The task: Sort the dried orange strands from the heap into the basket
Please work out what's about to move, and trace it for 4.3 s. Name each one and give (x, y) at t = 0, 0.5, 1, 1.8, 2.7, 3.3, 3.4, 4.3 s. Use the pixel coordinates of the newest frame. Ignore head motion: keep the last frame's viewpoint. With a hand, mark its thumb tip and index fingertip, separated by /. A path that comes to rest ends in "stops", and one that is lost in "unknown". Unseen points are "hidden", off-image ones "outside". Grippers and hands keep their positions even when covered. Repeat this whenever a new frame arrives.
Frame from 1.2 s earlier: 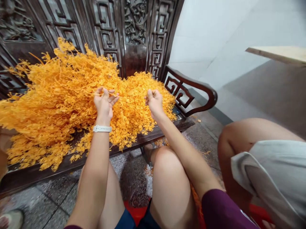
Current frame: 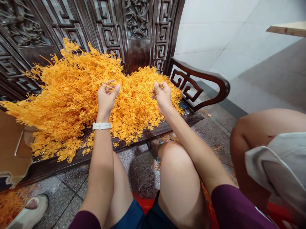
thin dried orange sprig: (111, 87) (149, 93) (148, 93) (130, 91) (130, 94) (136, 95) (136, 94) (120, 102)
left hand: (119, 84)/(116, 82) (130, 83)/(133, 81) (144, 96)/(139, 93) (120, 89)/(123, 93) (128, 89)/(130, 96) (136, 91)/(137, 99) (137, 92)/(137, 98) (119, 89)/(114, 95)
right hand: (154, 82)/(157, 87) (154, 82)/(157, 87) (151, 83)/(154, 89) (138, 91)/(143, 96) (138, 93)/(139, 89) (137, 93)/(141, 92) (136, 94)/(139, 93) (129, 142)/(124, 136)

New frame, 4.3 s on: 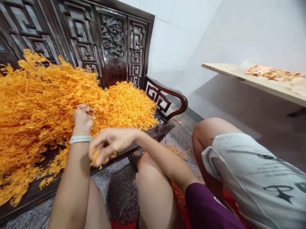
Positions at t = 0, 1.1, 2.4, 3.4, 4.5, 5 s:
thin dried orange sprig: (94, 113) (111, 103) (97, 101) (105, 109) (107, 111) (111, 108)
left hand: (92, 101)/(86, 106) (108, 101)/(108, 102) (92, 97)/(93, 99) (104, 100)/(104, 105) (91, 94)/(95, 100) (101, 99)/(99, 97)
right hand: (100, 158)/(96, 151) (123, 99)/(121, 99) (120, 97)/(115, 100) (106, 110)/(110, 113) (104, 114)/(109, 110) (115, 108)/(117, 111)

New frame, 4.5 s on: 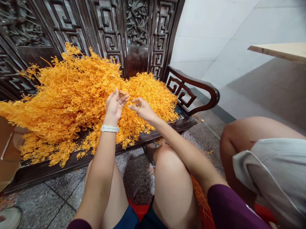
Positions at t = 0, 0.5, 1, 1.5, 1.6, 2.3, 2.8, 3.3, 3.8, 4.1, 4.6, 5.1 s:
thin dried orange sprig: (131, 104) (134, 101) (138, 99) (134, 98) (134, 98) (123, 94) (131, 97) (120, 95) (131, 98) (131, 99) (134, 98) (135, 102)
left hand: (118, 86)/(120, 93) (127, 91)/(124, 90) (137, 99)/(136, 98) (132, 95)/(131, 97) (131, 95)/(131, 96) (121, 89)/(120, 94) (129, 91)/(126, 97) (113, 87)/(115, 94) (127, 87)/(128, 92) (128, 86)/(131, 91) (132, 88)/(131, 93) (133, 95)/(132, 95)
right hand: (128, 106)/(132, 103) (137, 101)/(139, 104) (139, 97)/(142, 100) (135, 98)/(137, 100) (135, 97)/(138, 100) (147, 98)/(150, 94) (134, 99)/(138, 101) (136, 97)/(129, 103) (139, 101)/(142, 96) (139, 102)/(140, 94) (132, 97)/(135, 101) (133, 106)/(138, 106)

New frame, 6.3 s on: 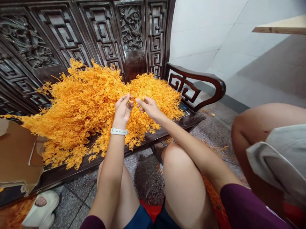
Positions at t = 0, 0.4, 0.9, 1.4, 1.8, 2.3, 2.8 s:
thin dried orange sprig: (133, 99) (135, 100) (140, 102) (135, 106) (120, 102) (121, 97) (138, 101)
left hand: (130, 93)/(127, 97) (132, 94)/(129, 100) (141, 101)/(140, 99) (136, 103)/(135, 104) (123, 99)/(122, 101) (119, 95)/(119, 99) (138, 101)/(137, 104)
right hand: (134, 99)/(139, 102) (137, 99)/(140, 103) (135, 104)/(138, 108) (133, 110)/(139, 115) (144, 176)/(150, 174) (141, 99)/(140, 101) (137, 99)/(141, 102)

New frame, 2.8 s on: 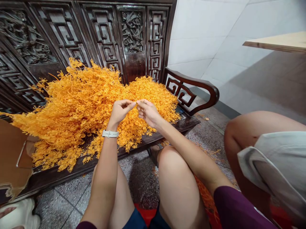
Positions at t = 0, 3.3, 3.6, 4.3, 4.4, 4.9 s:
thin dried orange sprig: (136, 103) (161, 115) hidden hidden hidden hidden
left hand: (136, 103)/(135, 106) (123, 98)/(132, 104) (121, 107)/(121, 111) (126, 115)/(125, 110) (126, 115)/(128, 113) (124, 117)/(117, 102)
right hand: (136, 101)/(139, 104) (165, 111)/(158, 109) (194, 181)/(199, 167) (127, 114)/(131, 111) (124, 110)/(127, 110) (128, 113)/(132, 116)

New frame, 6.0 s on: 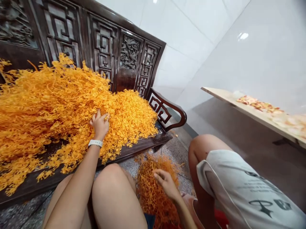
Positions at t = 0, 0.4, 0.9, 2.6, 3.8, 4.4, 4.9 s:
dried orange sprig with florets: hidden hidden hidden hidden hidden (142, 110) (116, 65)
left hand: (108, 117)/(108, 116) (105, 117)/(107, 117) (109, 119)/(109, 119) (105, 118)/(94, 107) (94, 114)/(83, 100) (97, 107)/(90, 96) (109, 106)/(90, 96)
right hand: (154, 173)/(152, 175) (147, 170)/(142, 169) (116, 120)/(117, 121) (117, 126)/(124, 127) (129, 154)/(134, 159) (143, 105)/(152, 110) (123, 58)/(123, 55)

